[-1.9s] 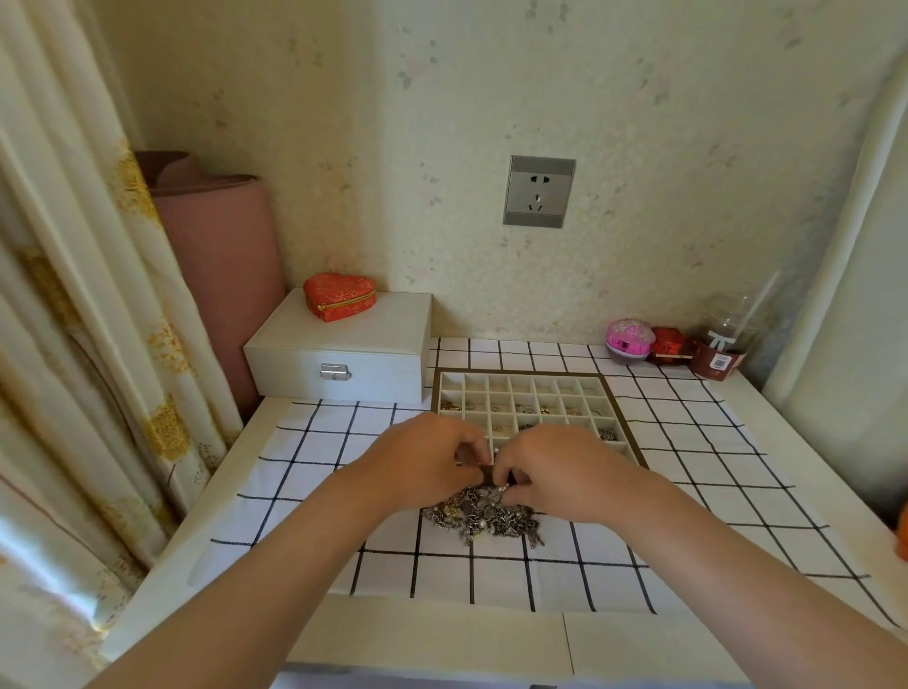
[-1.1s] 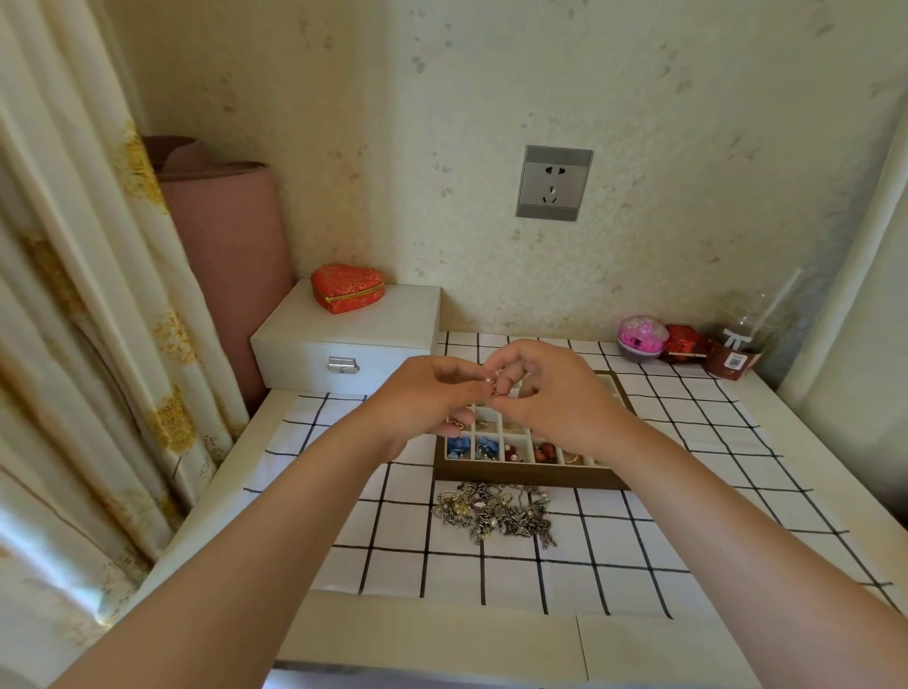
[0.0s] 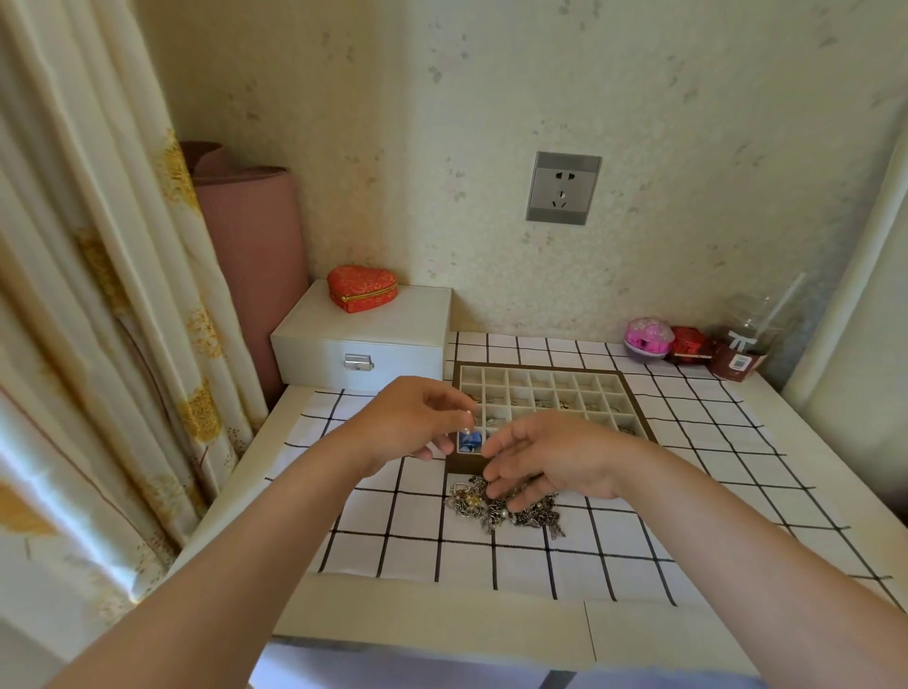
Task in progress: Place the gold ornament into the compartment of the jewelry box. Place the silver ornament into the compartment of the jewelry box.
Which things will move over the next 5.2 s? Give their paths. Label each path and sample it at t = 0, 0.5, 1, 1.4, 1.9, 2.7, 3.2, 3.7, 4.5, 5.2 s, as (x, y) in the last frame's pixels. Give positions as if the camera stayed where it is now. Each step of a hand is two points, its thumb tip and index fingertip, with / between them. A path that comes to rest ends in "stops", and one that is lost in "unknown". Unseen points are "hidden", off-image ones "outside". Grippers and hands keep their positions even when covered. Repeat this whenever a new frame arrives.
small gold ornament: (472, 422) (490, 373) (476, 331) (465, 368) (468, 376) stops
small silver ornament: hidden hidden hidden hidden hidden (464, 494) (472, 390) (475, 350) (463, 372) hidden
left hand: (472, 414)/(478, 407) (490, 362)/(487, 372) (447, 343)/(453, 350) (460, 391)/(459, 385) (451, 392)/(456, 377) (456, 493)/(465, 489) (468, 386)/(472, 386) (464, 340)/(473, 347) (460, 382)/(467, 369) (453, 412)/(455, 411)
right hand: (500, 476)/(482, 459) (485, 388)/(481, 372) (482, 326)/(481, 328) (467, 366)/(466, 370) (470, 366)/(464, 368) (471, 487)/(467, 490) (475, 397)/(472, 395) (483, 349)/(476, 344) (476, 373)/(477, 380) (467, 374)/(456, 379)

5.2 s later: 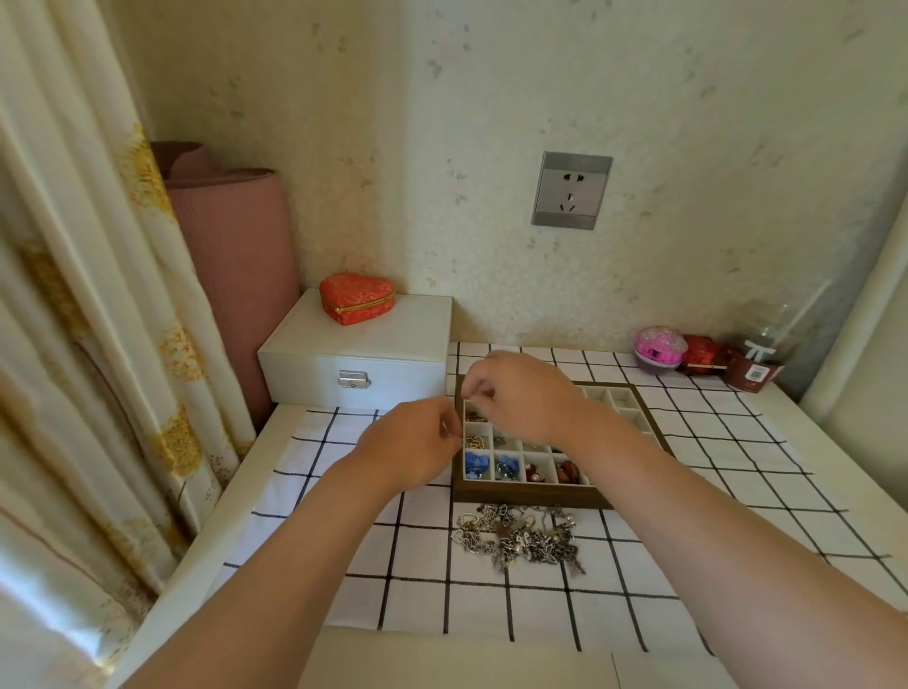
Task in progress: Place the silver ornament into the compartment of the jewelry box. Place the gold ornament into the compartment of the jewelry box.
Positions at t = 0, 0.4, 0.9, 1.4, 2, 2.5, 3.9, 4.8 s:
small gold ornament: hidden hidden hidden (480, 540) (492, 443) (500, 424) (474, 439) hidden
left hand: (458, 435)/(461, 433) (465, 516)/(456, 509) (475, 534)/(478, 527) (434, 538)/(432, 531) (494, 448)/(507, 433) (471, 420)/(483, 426) (468, 449)/(478, 430) (446, 535)/(449, 529)
right hand: (473, 393)/(461, 398) (475, 501)/(477, 520) (485, 512)/(473, 504) (473, 537)/(473, 528) (501, 455)/(487, 436) (512, 416)/(503, 410) (505, 436)/(465, 435) (461, 499)/(451, 505)

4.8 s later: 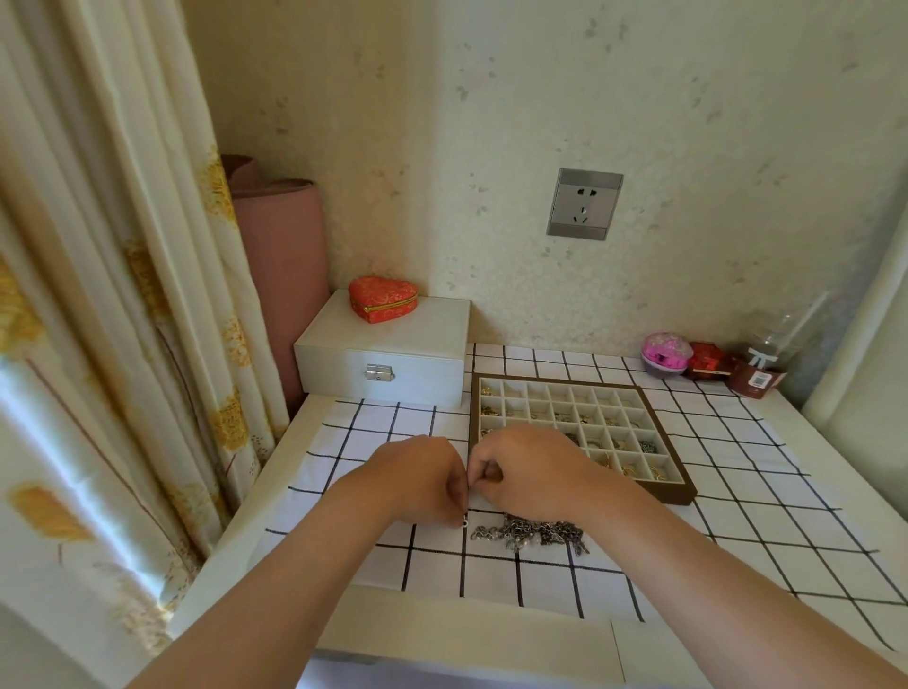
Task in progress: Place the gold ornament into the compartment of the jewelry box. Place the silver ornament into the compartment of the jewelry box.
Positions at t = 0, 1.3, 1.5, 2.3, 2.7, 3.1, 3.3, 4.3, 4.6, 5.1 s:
small silver ornament: (465, 517) (480, 421) (484, 428) hidden hidden hidden hidden hidden hidden hidden
small silver ornament: hidden hidden hidden hidden hidden (496, 513) (494, 509) (493, 386) (480, 419) (492, 428)
left hand: (462, 513)/(465, 508) (484, 434)/(487, 414) (489, 440)/(490, 415) (488, 499)/(505, 488) (489, 503)/(486, 508) (501, 502)/(503, 499) (506, 502)/(502, 501) (488, 377)/(489, 390) (478, 422)/(482, 415) (493, 434)/(498, 414)
right hand: (478, 480)/(468, 486) (486, 416)/(487, 428) (489, 419)/(486, 425) (519, 480)/(482, 485) (537, 490)/(511, 503) (503, 486)/(488, 491) (498, 498)/(495, 506) (500, 388)/(494, 391) (484, 418)/(487, 433) (512, 425)/(489, 429)

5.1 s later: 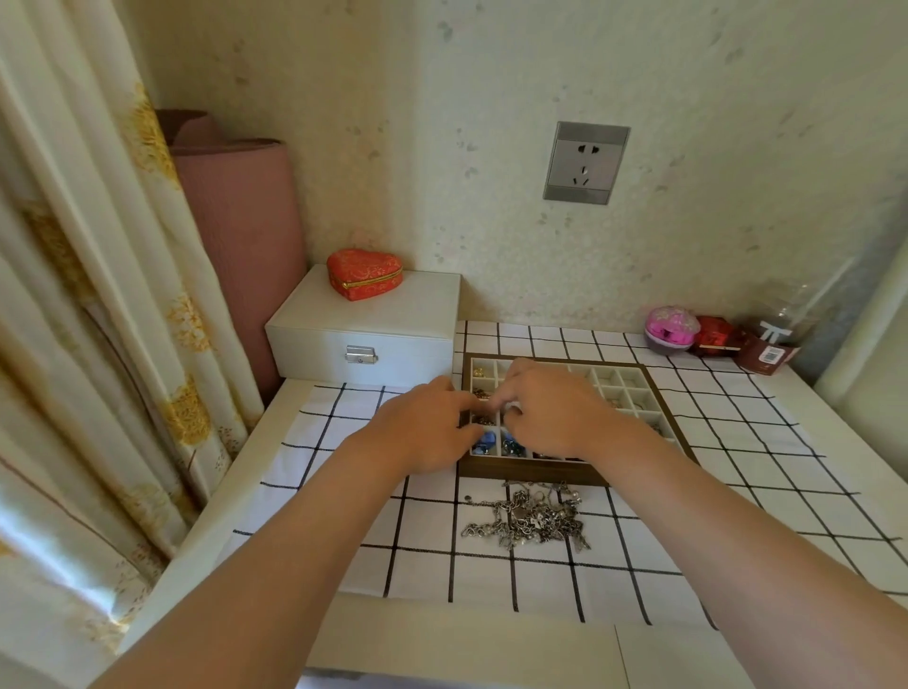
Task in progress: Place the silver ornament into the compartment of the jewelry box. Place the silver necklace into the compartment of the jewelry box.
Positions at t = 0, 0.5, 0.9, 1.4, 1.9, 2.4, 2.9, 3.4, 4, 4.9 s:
silver chain necklace: (528, 519) (528, 519) (528, 519) (528, 519) (526, 515) (508, 500) (457, 476) (491, 386) (356, 418) (445, 359)
left hand: (485, 420)/(491, 398) (493, 431)/(494, 402) (506, 451)/(504, 448) (489, 521)/(500, 519) (498, 514)/(497, 518) (508, 414)/(507, 426) (505, 311)/(511, 327) (533, 230)/(553, 248) (414, 255)/(424, 270) (351, 311)/(368, 323)
right hand: (506, 409)/(481, 414) (504, 415)/(480, 410) (528, 470)/(507, 466) (555, 512)/(543, 510) (545, 507)/(527, 502) (526, 419)/(528, 446) (539, 395)/(530, 398) (467, 426)/(457, 425) (506, 360)/(471, 370) (499, 325)/(502, 351)

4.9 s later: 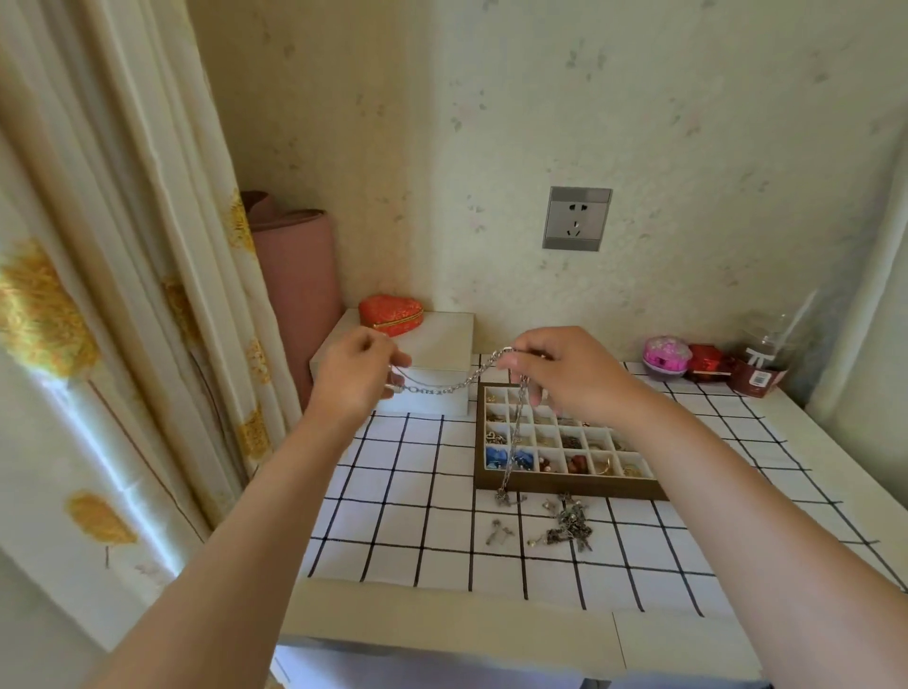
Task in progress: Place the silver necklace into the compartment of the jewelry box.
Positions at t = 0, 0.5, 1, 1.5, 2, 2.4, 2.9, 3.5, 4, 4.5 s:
silver chain necklace: (461, 385) (497, 325) (520, 301) (524, 332) (516, 375) (521, 396) stops
left hand: (385, 348)/(398, 357) (512, 386)/(528, 351) (509, 336)/(520, 334) (533, 361)/(540, 361) (495, 363)/(512, 340) (514, 384)/(518, 381) (505, 385)/(509, 381) (510, 397)/(517, 394) (519, 394)/(520, 387) (518, 395)/(518, 386)
right hand: (503, 356)/(507, 377) (494, 282)/(488, 289) (542, 244)/(536, 246) (529, 286)/(525, 285) (518, 362)/(513, 362) (539, 372)/(528, 370) (522, 393)/(545, 401) (525, 389)/(537, 400) (538, 391)/(517, 389) (530, 404)/(514, 383)

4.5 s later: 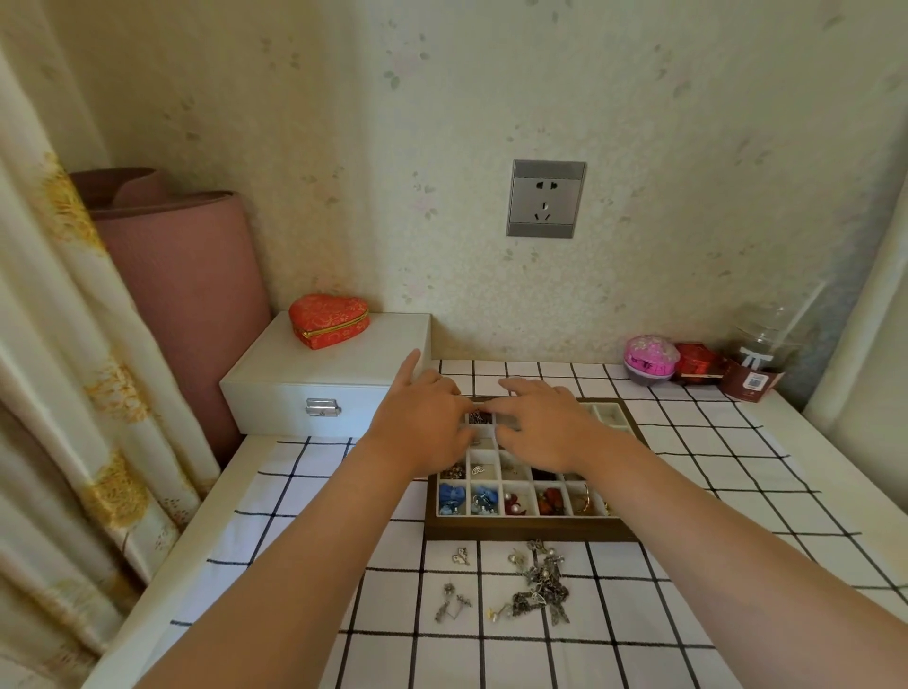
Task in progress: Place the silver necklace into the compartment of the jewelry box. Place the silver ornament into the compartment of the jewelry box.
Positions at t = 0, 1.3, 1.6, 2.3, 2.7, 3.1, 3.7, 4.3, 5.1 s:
small looped silver ornament: (460, 555) (448, 551) (444, 562) (483, 438) (495, 387) (515, 390) (500, 410) hidden hidden
left hand: (479, 416)/(481, 403) (433, 567)/(437, 556) (437, 563)/(453, 560) (482, 445)/(484, 431) (497, 392)/(496, 389) (483, 412)/(490, 396) (477, 447)/(487, 405) (469, 442)/(482, 409) (432, 614)/(443, 611)
right hand: (495, 425)/(476, 397) (455, 548)/(453, 556) (445, 554)/(442, 556) (486, 440)/(477, 443) (496, 392)/(491, 384) (516, 383)/(510, 391) (501, 406)/(502, 412) (518, 402)/(503, 409) (452, 591)/(442, 589)

